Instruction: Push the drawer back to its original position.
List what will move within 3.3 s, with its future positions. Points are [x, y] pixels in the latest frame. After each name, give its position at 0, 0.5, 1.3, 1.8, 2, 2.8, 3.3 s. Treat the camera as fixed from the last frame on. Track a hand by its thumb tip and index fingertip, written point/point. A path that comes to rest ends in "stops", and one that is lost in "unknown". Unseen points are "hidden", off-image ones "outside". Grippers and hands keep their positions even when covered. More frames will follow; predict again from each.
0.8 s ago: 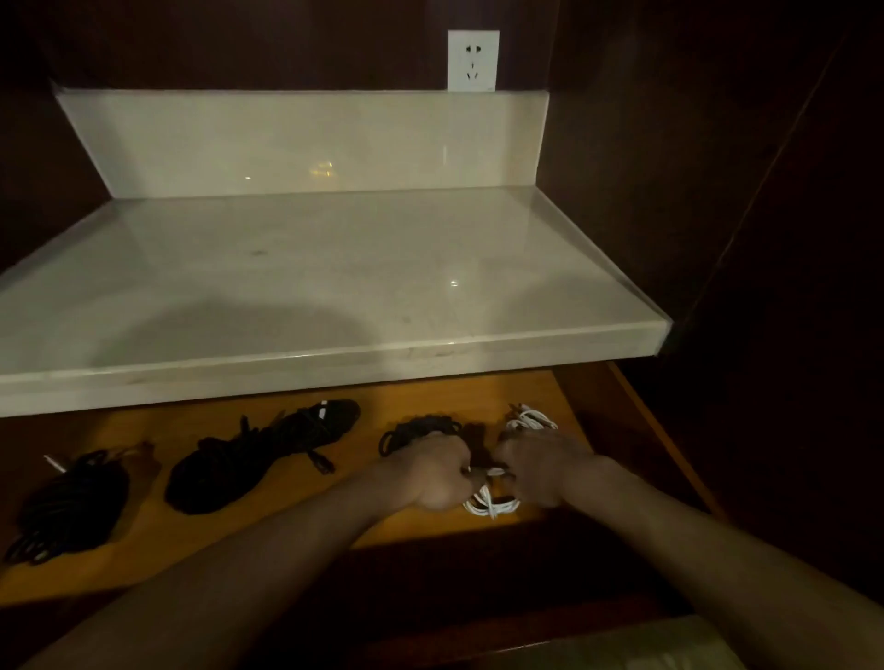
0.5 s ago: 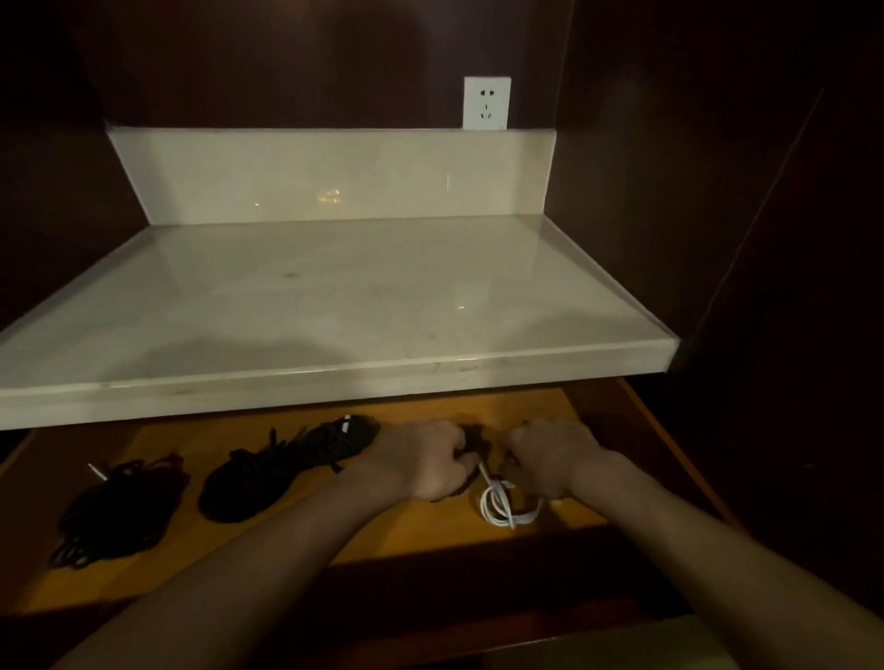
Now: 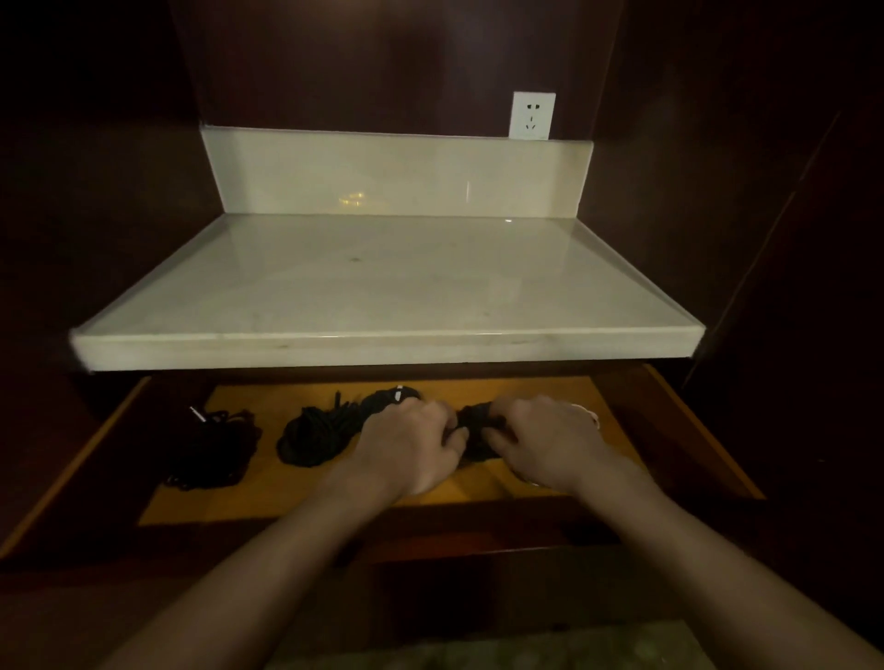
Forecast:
wooden drawer: [401, 546] [401, 546] [432, 531] [426, 476] [427, 459] [419, 416] [422, 414]
left hand: [471, 421]/[458, 425] [463, 480]/[436, 464] [429, 524]/[403, 518] [379, 448]/[362, 469] [375, 425]/[373, 438] [383, 390]/[372, 376] [388, 376]/[377, 368]
right hand: [479, 423]/[484, 410] [454, 497]/[467, 487] [458, 521]/[491, 502] [460, 446]/[478, 444] [461, 422]/[472, 422] [470, 389]/[470, 383] [464, 379]/[466, 372]

